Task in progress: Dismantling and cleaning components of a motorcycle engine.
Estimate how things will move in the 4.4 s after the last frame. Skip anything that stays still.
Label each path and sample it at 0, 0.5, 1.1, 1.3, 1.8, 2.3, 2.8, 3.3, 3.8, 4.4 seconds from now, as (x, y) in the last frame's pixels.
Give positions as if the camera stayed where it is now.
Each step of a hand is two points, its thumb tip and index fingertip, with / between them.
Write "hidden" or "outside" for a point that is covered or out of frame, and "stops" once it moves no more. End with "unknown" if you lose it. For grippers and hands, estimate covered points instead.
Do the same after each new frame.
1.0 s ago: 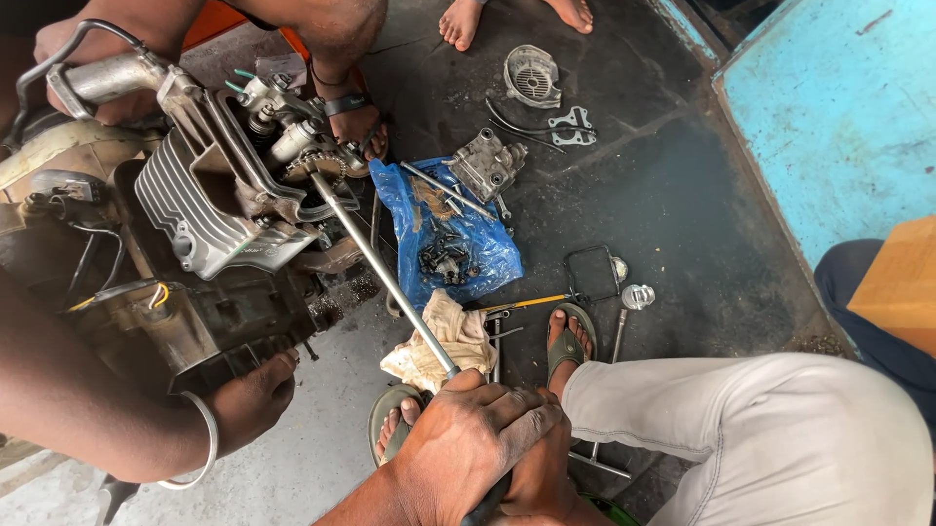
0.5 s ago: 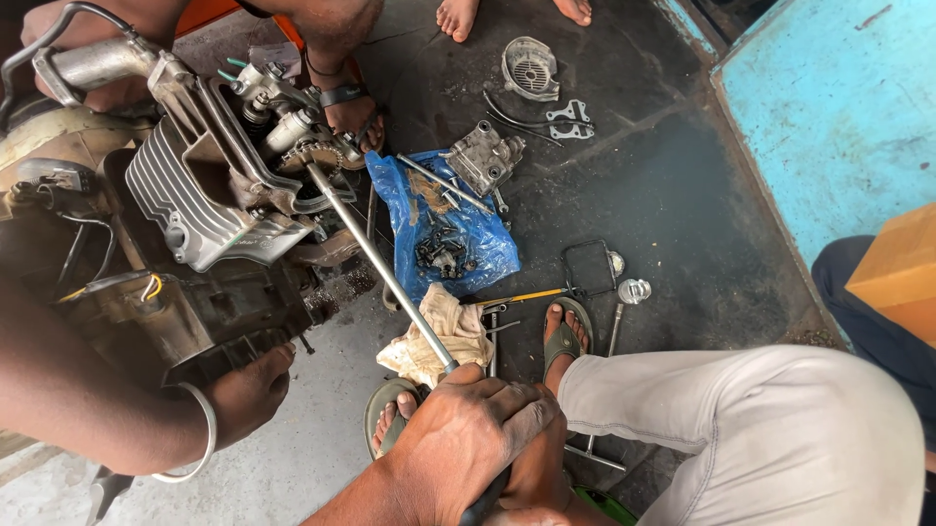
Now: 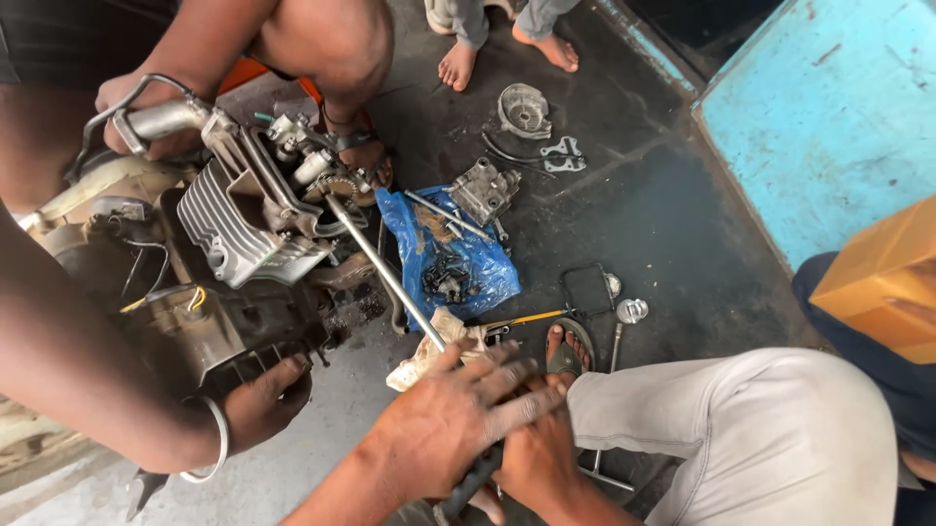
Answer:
long T-handle socket wrench: (407, 304) (487, 248) (491, 292) stops
cream cloth rag: (434, 346) (434, 346) (434, 346) (434, 346) (434, 346) (434, 346) (411, 386) (402, 335) hidden hidden
left hand: (503, 481)/(551, 389) (426, 407)/(436, 304) (421, 456)/(399, 413) (405, 498)/(381, 458) (255, 441)/(215, 468) (170, 401)/(193, 409) unknown
right hand: (466, 442)/(495, 397) (538, 314)/(553, 311) (489, 380)/(501, 357) (448, 349)/(464, 331) (374, 357)/(383, 368) (286, 384)/(294, 395) (417, 396)/(415, 374) (432, 302)/(436, 293) (688, 334)/(691, 332) (634, 403)/(635, 402)

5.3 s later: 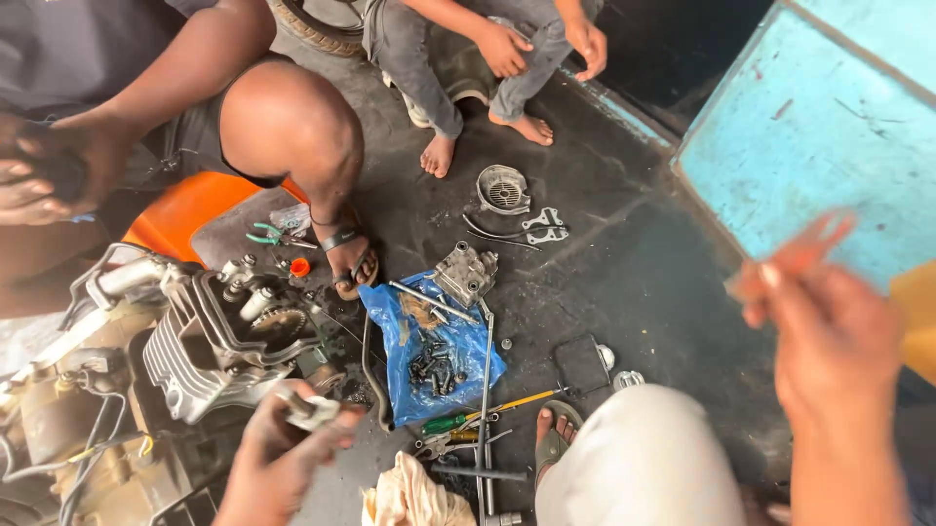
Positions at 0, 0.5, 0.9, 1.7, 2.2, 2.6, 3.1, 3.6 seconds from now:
small metal engine part: (310, 411) hidden hidden hidden (399, 434) (388, 499) (418, 492) (429, 479)
orange saw blade piece: (797, 251) (427, 376) (638, 298) (603, 324) (586, 337) (444, 454) (458, 457) (467, 438)
left hand: (340, 422)/(316, 401) (382, 439)/(392, 448) (445, 436)/(438, 412) (431, 307)/(428, 307) (385, 404)/(399, 406) (355, 472)/(386, 459) (383, 444)/(401, 459) (381, 428)/(403, 440)
right hand: (748, 292)/(740, 295) (414, 386)/(414, 383) (637, 321)/(621, 315) unknown

